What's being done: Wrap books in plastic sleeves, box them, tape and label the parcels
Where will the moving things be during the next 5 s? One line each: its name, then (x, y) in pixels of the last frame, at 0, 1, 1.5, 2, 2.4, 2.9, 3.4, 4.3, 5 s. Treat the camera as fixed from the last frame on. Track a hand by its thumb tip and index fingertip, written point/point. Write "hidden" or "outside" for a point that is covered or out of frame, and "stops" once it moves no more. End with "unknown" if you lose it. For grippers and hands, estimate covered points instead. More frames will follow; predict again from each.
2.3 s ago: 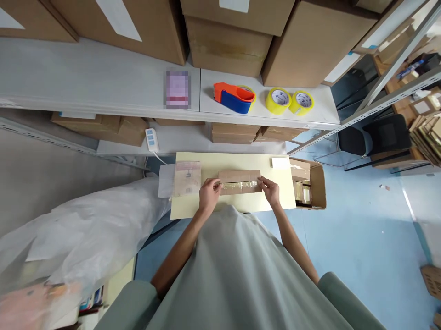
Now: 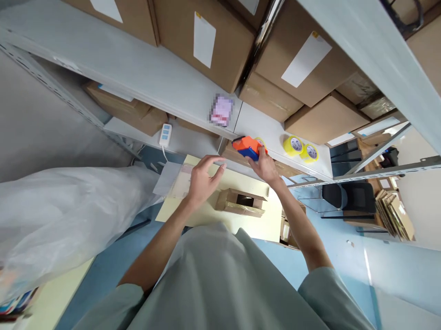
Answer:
small brown cardboard box: (240, 203) (240, 203) (240, 203) (240, 203) (236, 201) (236, 203) (237, 204) (240, 204) (250, 205)
orange and blue tape dispenser: (249, 148) (239, 204) (246, 211) (246, 196) (242, 195) (242, 198) (240, 200) (258, 207) (258, 208)
left hand: (224, 164)/(225, 162) (224, 193)/(221, 196) (221, 198)/(218, 202) (221, 196)/(218, 201) (222, 201)/(223, 201) (225, 207)/(224, 198) (234, 208)/(238, 197) (233, 209)/(234, 197) (242, 220)/(245, 195)
right hand: (245, 157)/(254, 150) (235, 213)/(244, 198) (243, 212)/(260, 215) (240, 195)/(261, 199) (237, 194)/(256, 198) (236, 197)/(255, 202) (233, 200)/(253, 201) (252, 206)/(268, 208) (255, 207)/(261, 204)

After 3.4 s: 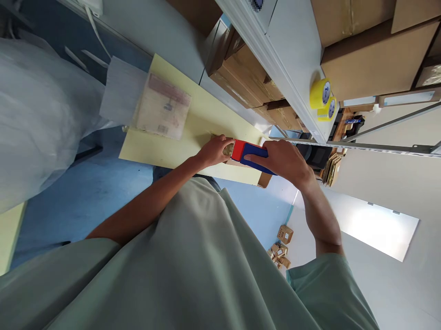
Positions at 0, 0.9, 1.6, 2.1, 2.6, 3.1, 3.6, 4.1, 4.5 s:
small brown cardboard box: (231, 153) (235, 153) (246, 157) (240, 156) (242, 157) (242, 157) (232, 155) stops
orange and blue tape dispenser: (252, 155) (261, 163) (254, 161) (248, 163) (267, 165) (268, 161) (253, 165) (251, 167) (249, 166)
left hand: (230, 158)/(234, 145) (228, 158)/(230, 145) (235, 169)/(243, 144) (226, 166)/(233, 145) (227, 167)/(233, 146) (226, 166)/(232, 146) (212, 162)/(222, 141) stops
right hand: (244, 155)/(264, 158) (255, 161)/(268, 164) (253, 161)/(257, 157) (248, 163)/(251, 162) (266, 165)/(268, 163) (265, 160)/(270, 160) (253, 164)/(256, 163) (249, 168)/(254, 169) (246, 168)/(247, 169)

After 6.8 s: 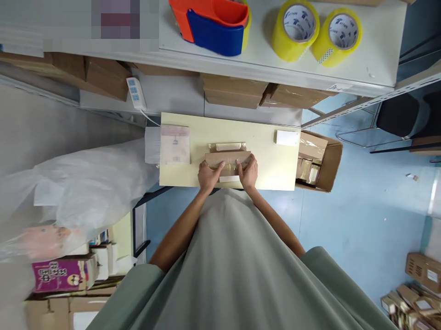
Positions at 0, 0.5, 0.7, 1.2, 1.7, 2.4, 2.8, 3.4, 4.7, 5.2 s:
small brown cardboard box: (228, 162) (228, 162) (230, 151) (230, 150) (228, 150) (230, 154) (231, 155) (235, 154) (248, 161) (248, 161)
left hand: (223, 163)/(211, 163) (210, 161)/(211, 165) (208, 162)/(208, 155) (208, 167)/(211, 162) (205, 144)/(203, 140) (216, 160)/(203, 149) (198, 161)/(197, 161) (196, 156)/(197, 159) (153, 150)/(154, 150) (172, 151)/(175, 151)
right hand: (238, 160)/(250, 153) (251, 160)/(250, 161) (258, 159)/(256, 161) (249, 163)/(250, 164) (249, 150)/(250, 152) (244, 159)/(252, 158) (261, 161)/(262, 165) (262, 158)/(265, 158) (182, 156)/(188, 152) (181, 152)/(186, 154)

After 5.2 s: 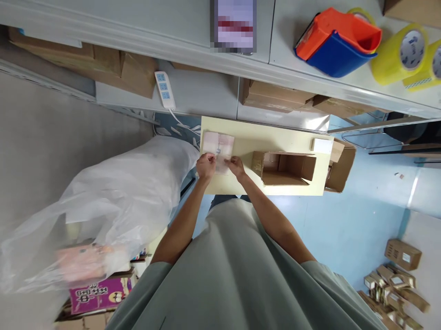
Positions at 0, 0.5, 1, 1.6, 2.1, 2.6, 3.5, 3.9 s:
small brown cardboard box: (286, 169) (286, 169) (286, 169) (286, 169) (270, 167) (273, 160) (276, 162) (276, 164)
pink book in translucent plastic sleeve: (217, 151) (228, 160) (295, 166) (321, 161) (289, 163) (269, 167) (279, 164) (279, 164)
left hand: (214, 157)/(215, 156) (225, 167)/(226, 167) (298, 189)/(299, 180) (317, 186)/(320, 183) (256, 168)/(250, 160) (256, 168)/(251, 159) (257, 169)/(255, 161) (276, 181)/(269, 167)
right hand: (223, 158)/(227, 160) (233, 165)/(236, 166) (298, 172)/(295, 171) (322, 164)/(321, 159) (296, 167)/(295, 161) (277, 169)/(275, 164) (312, 168)/(310, 164) (287, 186)/(287, 171)

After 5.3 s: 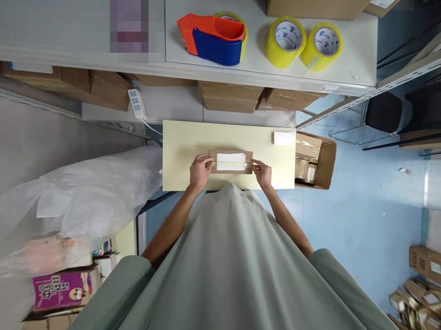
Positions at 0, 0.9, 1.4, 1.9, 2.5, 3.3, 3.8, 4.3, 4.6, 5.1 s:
orange and blue tape dispenser: (213, 39) (213, 39) (213, 39) (213, 42) (210, 140) (210, 170) (210, 168) (205, 168) (207, 166) (213, 168)
left hand: (212, 162)/(214, 159) (211, 159)/(213, 158) (198, 87)/(204, 87) (174, 101)/(184, 97) (155, 144)/(155, 129) (188, 160)/(193, 164) (191, 158)/(191, 163) (195, 161)/(196, 165) (193, 159)/(194, 165) (187, 158)/(186, 164)
right hand: (252, 164)/(250, 161) (249, 158)/(253, 159) (226, 64)/(227, 46) (209, 61)/(220, 38) (212, 155)/(215, 133) (201, 175)/(224, 169) (201, 172)/(227, 170) (193, 173)/(225, 172) (197, 171)/(226, 170) (201, 171)/(232, 174)

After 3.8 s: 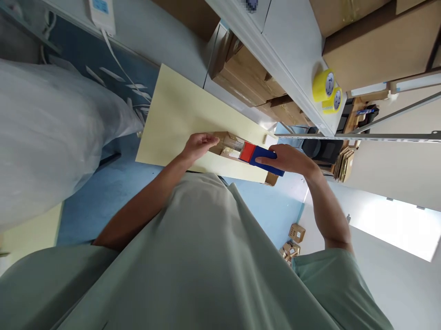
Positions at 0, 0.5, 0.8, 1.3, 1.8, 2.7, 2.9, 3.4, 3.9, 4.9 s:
orange and blue tape dispenser: (261, 158) (264, 158) (263, 156) (272, 160) (261, 152) (253, 151) (250, 152) (251, 153) (264, 156) (251, 154)
left hand: (225, 139)/(216, 142) (224, 142)/(219, 146) (223, 139)/(216, 145) (212, 135)/(203, 141) (215, 137)/(212, 142) (216, 140)/(211, 136) (220, 148)/(219, 128) (224, 152)/(228, 142) (223, 154)/(227, 142) (236, 144)/(210, 133)
right hand: (253, 159)/(273, 164) (254, 159)/(276, 165) (253, 158)/(273, 163) (261, 160)/(280, 168) (252, 152)/(273, 160) (245, 150)/(263, 155) (243, 152)/(261, 156) (241, 153)/(261, 156) (255, 157)/(270, 159) (250, 154)/(250, 151)

